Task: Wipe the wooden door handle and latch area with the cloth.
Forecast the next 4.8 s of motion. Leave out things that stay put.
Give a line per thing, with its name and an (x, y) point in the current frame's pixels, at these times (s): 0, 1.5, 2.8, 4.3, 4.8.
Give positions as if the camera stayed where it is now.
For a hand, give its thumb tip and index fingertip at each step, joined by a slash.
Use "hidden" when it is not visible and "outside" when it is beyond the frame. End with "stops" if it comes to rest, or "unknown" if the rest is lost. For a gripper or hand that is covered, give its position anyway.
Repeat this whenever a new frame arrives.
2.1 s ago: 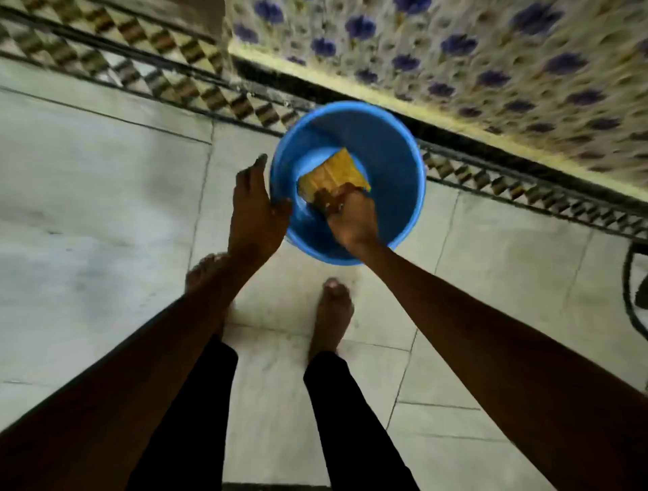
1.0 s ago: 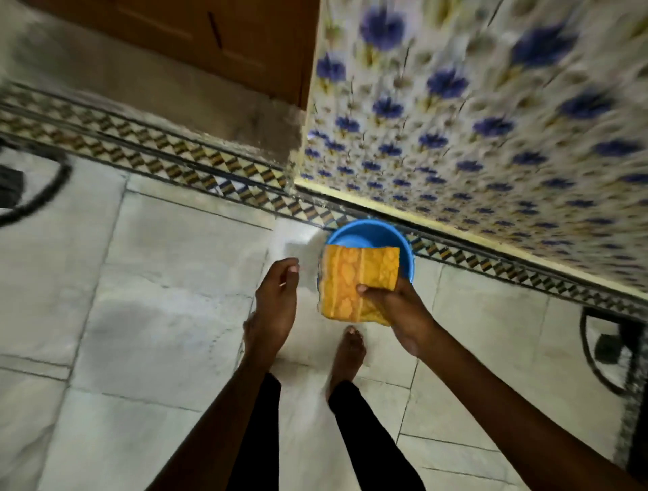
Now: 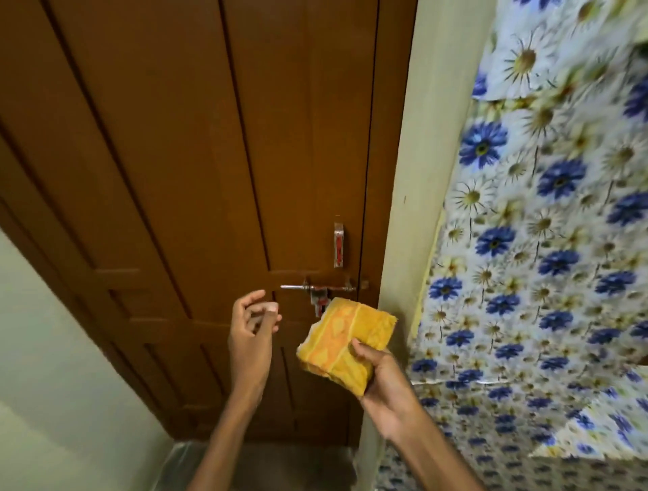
yellow cloth: (344, 342) (332, 271) (352, 275) (349, 247) (344, 257)
left hand: (273, 303)/(265, 289) (300, 215)/(294, 182) stops
right hand: (348, 342)/(347, 329) (321, 288)/(331, 262) (362, 276)/(366, 264) (345, 247)/(353, 238) (349, 244)/(345, 230)

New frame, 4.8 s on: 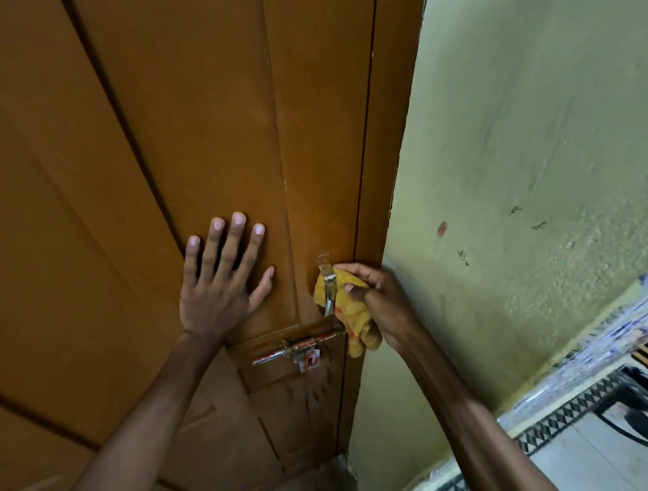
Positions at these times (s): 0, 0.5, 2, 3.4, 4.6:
yellow cloth: (346, 306) (331, 305) (315, 283) (310, 336) (315, 341)
left hand: (268, 265)/(253, 225) (268, 266)/(252, 224) (267, 265)/(252, 225) (267, 266)/(254, 227) (253, 353)/(263, 314)
right hand: (347, 286)/(335, 267) (337, 303)/(330, 277) (321, 286)/(323, 256) (335, 312)/(311, 311) (311, 349)/(312, 328)

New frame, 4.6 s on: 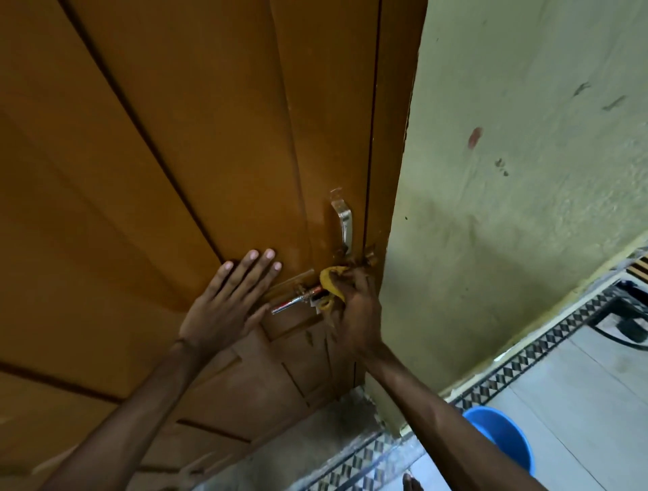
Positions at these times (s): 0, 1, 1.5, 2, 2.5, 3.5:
yellow cloth: (333, 283) (322, 346) (315, 296) (299, 330) (305, 305) (258, 333)
left hand: (271, 302)/(277, 261) (269, 301)/(276, 261) (270, 301)/(276, 262) (268, 301)/(275, 261) (268, 300)/(274, 261) (238, 295)/(254, 262)
right hand: (330, 292)/(329, 271) (335, 327)/(328, 318) (319, 310)/(317, 296) (311, 313)/(309, 289) (312, 299)/(307, 279) (268, 324)/(263, 303)

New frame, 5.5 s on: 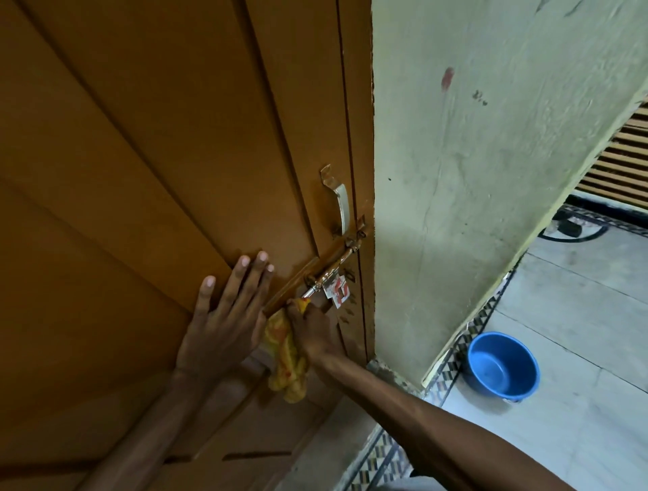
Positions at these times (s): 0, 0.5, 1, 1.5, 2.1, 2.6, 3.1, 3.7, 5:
yellow cloth: (286, 352) (342, 309) (334, 309) (326, 309) (331, 307) (343, 256) (344, 262) (374, 308) (363, 305)
metal door latch with hasp: (331, 280) (331, 280) (331, 280) (331, 280) (331, 280) (331, 280) (331, 280) (331, 280) (375, 273)
left hand: (258, 303)/(265, 263) (261, 302)/(268, 263) (265, 303)/(268, 263) (261, 302)/(268, 264) (265, 303)/(269, 263) (264, 301)/(268, 262) (263, 300)/(267, 262) (318, 334)/(321, 318) (342, 320)/(356, 308)
right hand: (287, 299)/(279, 313) (355, 279)/(351, 283) unknown

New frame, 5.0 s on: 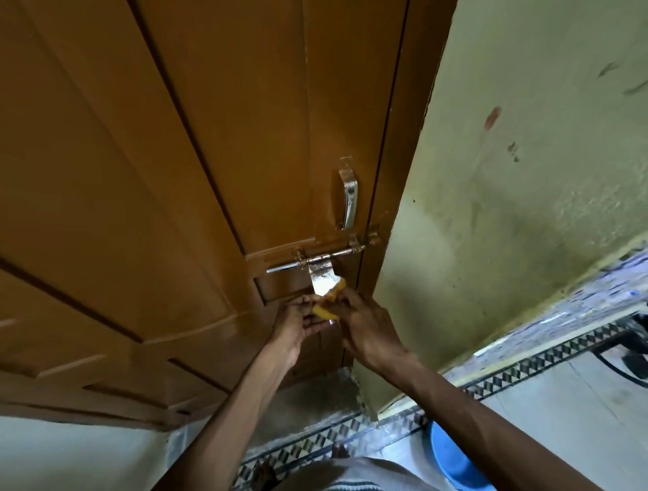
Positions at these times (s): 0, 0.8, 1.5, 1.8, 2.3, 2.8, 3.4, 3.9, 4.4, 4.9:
yellow cloth: (329, 302) (332, 306) (353, 327) (348, 285) (335, 300) (334, 295) (337, 310) (344, 315) (372, 265) (339, 258)
left hand: (308, 306)/(323, 301) (284, 279)/(287, 263) (276, 281)/(279, 267) (278, 278)/(279, 267) (277, 285)/(277, 266) (277, 280)/(277, 266) (276, 280)/(275, 264) (280, 279)/(276, 265) (275, 282)/(275, 266) (274, 287)/(277, 265)
right hand: (344, 331)/(320, 302) (353, 254)/(331, 267) (370, 273)/(341, 286) (356, 257)/(338, 257) (350, 276)/(326, 285) (322, 270)/(319, 276) (321, 285)/(319, 294) (331, 291)/(330, 300) (371, 265)/(391, 244) (344, 265)/(348, 259)

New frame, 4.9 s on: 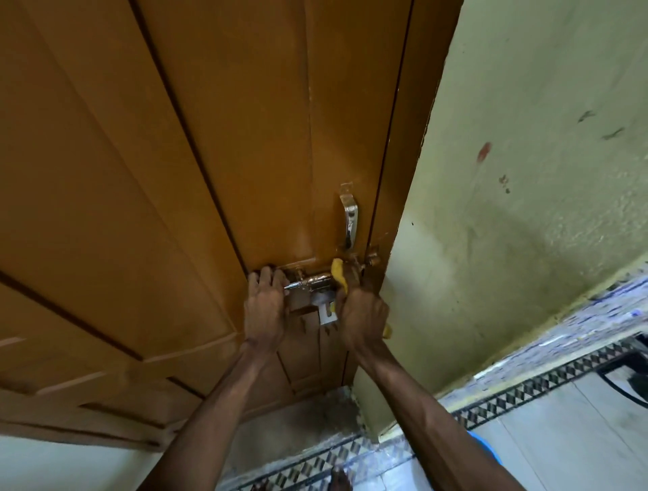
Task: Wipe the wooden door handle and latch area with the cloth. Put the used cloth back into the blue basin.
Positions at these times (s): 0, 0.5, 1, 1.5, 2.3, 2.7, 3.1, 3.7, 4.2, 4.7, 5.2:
yellow cloth: (340, 277) (344, 311) (328, 305) (358, 294) (349, 263) (359, 307) outside outside outside (492, 478) (450, 460)
left hand: (275, 305)/(279, 284) (275, 307)/(280, 286) (273, 308)/(279, 286) (272, 308)/(279, 286) (268, 307)/(278, 288) (280, 306)/(286, 280) (452, 455)/(475, 482) outside outside outside (440, 484)/(436, 480)
right hand: (345, 285)/(348, 279) (356, 280)/(339, 286) (339, 279)/(324, 291) (356, 279)/(357, 271) (353, 246)/(368, 228) (357, 284)/(368, 274) (592, 477)/(499, 459) outside outside (502, 487)/(488, 476) (457, 482)/(450, 460)

